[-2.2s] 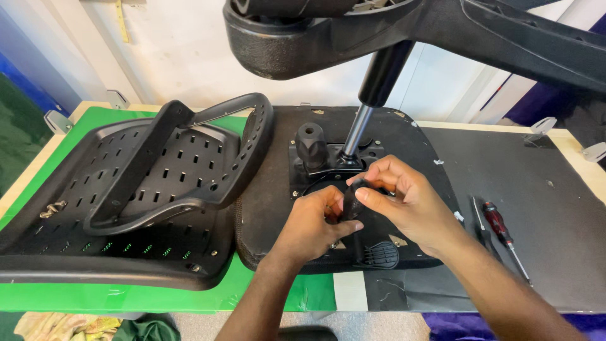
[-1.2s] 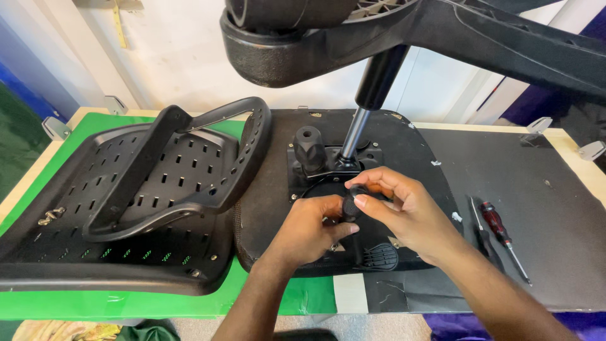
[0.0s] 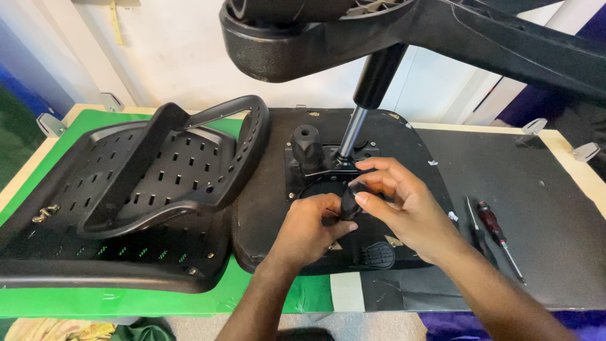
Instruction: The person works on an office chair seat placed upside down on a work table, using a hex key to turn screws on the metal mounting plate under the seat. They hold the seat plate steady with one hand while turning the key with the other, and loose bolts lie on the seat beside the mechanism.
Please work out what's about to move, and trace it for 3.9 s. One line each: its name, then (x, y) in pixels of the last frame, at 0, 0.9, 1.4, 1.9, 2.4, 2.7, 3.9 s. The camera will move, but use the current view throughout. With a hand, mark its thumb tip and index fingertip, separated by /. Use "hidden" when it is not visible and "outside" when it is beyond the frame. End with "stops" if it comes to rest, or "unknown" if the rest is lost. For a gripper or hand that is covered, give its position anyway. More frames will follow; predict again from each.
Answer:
right hand: (364, 199)/(359, 173) (362, 198)/(359, 186) (359, 197)/(351, 183) (360, 198)/(353, 188) (358, 201)/(354, 185) (355, 202)/(344, 190) (356, 194)/(347, 176)

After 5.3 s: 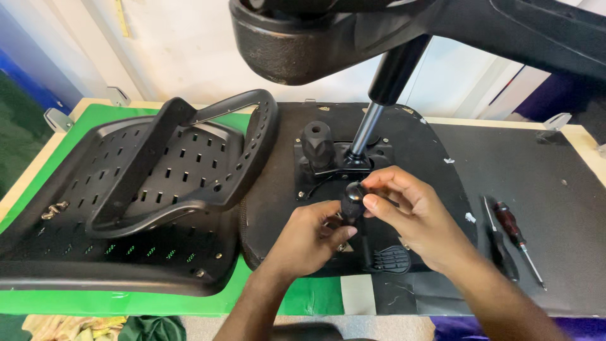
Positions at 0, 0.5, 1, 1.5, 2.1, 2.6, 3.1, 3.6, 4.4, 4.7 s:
black-handled screwdriver: (351, 207) (355, 211) (356, 209) (359, 206) (361, 205) (365, 208) stops
left hand: (353, 233)/(354, 219) (361, 241)/(347, 223) (370, 236)/(356, 219) (364, 232)/(356, 220) (365, 233)/(358, 219) (370, 235)/(360, 222) (365, 236)/(360, 222) (375, 235)/(359, 219) (376, 238)/(358, 224) (368, 238)/(361, 224)
right hand: (367, 201)/(363, 189) (368, 202)/(363, 190) (367, 200)/(363, 187) (370, 199)/(359, 180) (373, 198)/(365, 183) (380, 199)/(371, 177) (378, 199)/(370, 186) (377, 202)/(373, 180) (373, 203)/(365, 180) (377, 203)/(372, 189)

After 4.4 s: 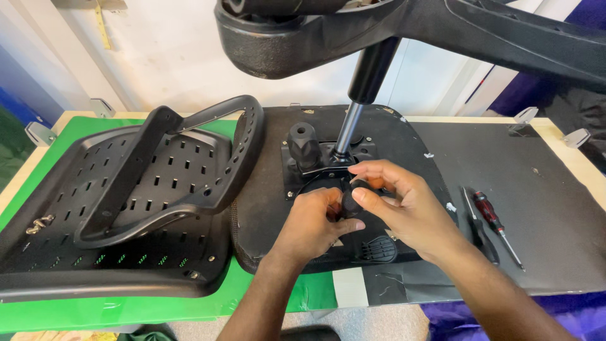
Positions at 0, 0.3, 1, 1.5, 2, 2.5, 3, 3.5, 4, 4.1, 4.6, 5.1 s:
right hand: (356, 193)/(348, 172) (359, 192)/(355, 180) (358, 191)/(352, 177) (360, 191)/(354, 180) (363, 189)/(359, 173) (362, 191)/(353, 179) (360, 192)/(359, 179) (360, 190)/(350, 178) (360, 190)/(353, 180) (361, 191)/(354, 180) (358, 193)/(359, 179) (358, 194)/(349, 184)

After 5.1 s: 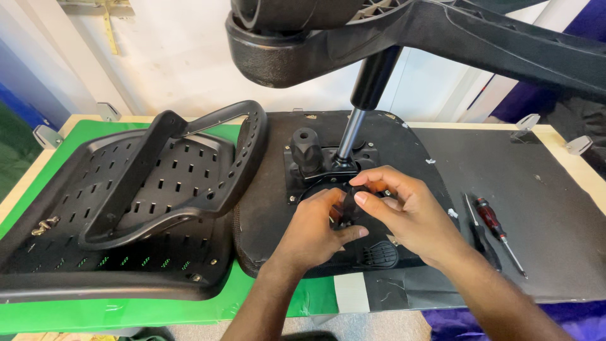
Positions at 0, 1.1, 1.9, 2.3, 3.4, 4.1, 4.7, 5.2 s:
left hand: (366, 233)/(350, 215) (359, 232)/(334, 219) (362, 233)/(345, 216) (361, 229)/(347, 218) (356, 231)/(342, 219) (357, 233)/(339, 217) (358, 232)/(347, 213) (360, 233)/(343, 218)
right hand: (361, 198)/(353, 188) (358, 204)/(350, 184) (352, 200)/(344, 183) (360, 198)/(349, 175) (357, 202)/(352, 183) (359, 202)/(350, 188) (365, 197)/(363, 182) (365, 196)/(351, 183)

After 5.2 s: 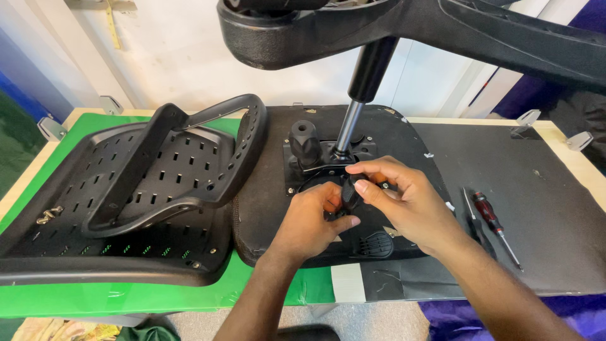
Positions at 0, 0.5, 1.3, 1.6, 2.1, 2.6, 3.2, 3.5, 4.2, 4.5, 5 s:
left hand: (355, 223)/(339, 208) (353, 222)/(338, 210) (352, 218)/(346, 203) (350, 223)/(346, 194) (354, 223)/(342, 193) (360, 221)/(339, 202) (354, 220)/(339, 198) (346, 215)/(351, 192) (348, 220)/(355, 196) (355, 224)/(341, 205) (352, 220)/(340, 201)
right hand: (359, 186)/(346, 173) (360, 188)/(353, 173) (360, 186)/(346, 171) (359, 189)/(346, 169) (360, 189)/(353, 171) (362, 187)/(356, 167) (363, 186)/(363, 165) (371, 184)/(359, 170) (368, 189)/(361, 172) (361, 197)/(355, 187) (361, 197)/(354, 175)

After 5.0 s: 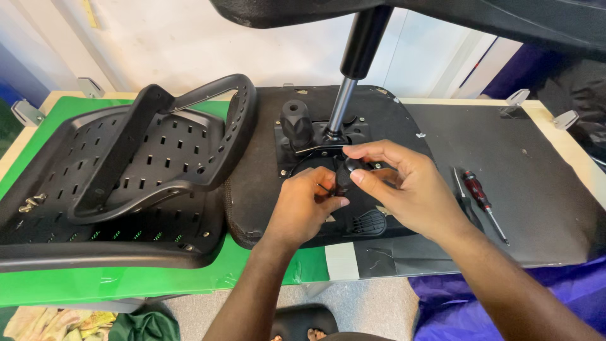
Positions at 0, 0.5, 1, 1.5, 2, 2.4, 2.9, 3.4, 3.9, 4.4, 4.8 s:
black-handled screwdriver: (344, 180) (344, 176) (344, 180) (345, 177) (345, 174) (346, 171) (346, 175) (344, 175) (343, 170) (348, 168) (348, 168)
left hand: (348, 202)/(335, 183) (348, 201)/(342, 183) (356, 203)/(347, 178) (353, 201)/(333, 186) (347, 201)/(332, 185) (349, 197)/(341, 180) (355, 200)/(344, 176) (352, 198)/(332, 185) (347, 196)/(329, 182) (341, 217)/(331, 183) (329, 223)/(329, 214)
right hand: (357, 177)/(350, 155) (357, 173)/(351, 144) (353, 174)/(343, 160) (354, 169)/(347, 154) (356, 166)/(351, 152) (361, 164)/(348, 147) (357, 165)/(345, 149) (354, 167)/(349, 151) (359, 164)/(349, 141) (357, 158)/(352, 138) (363, 157)/(350, 137)

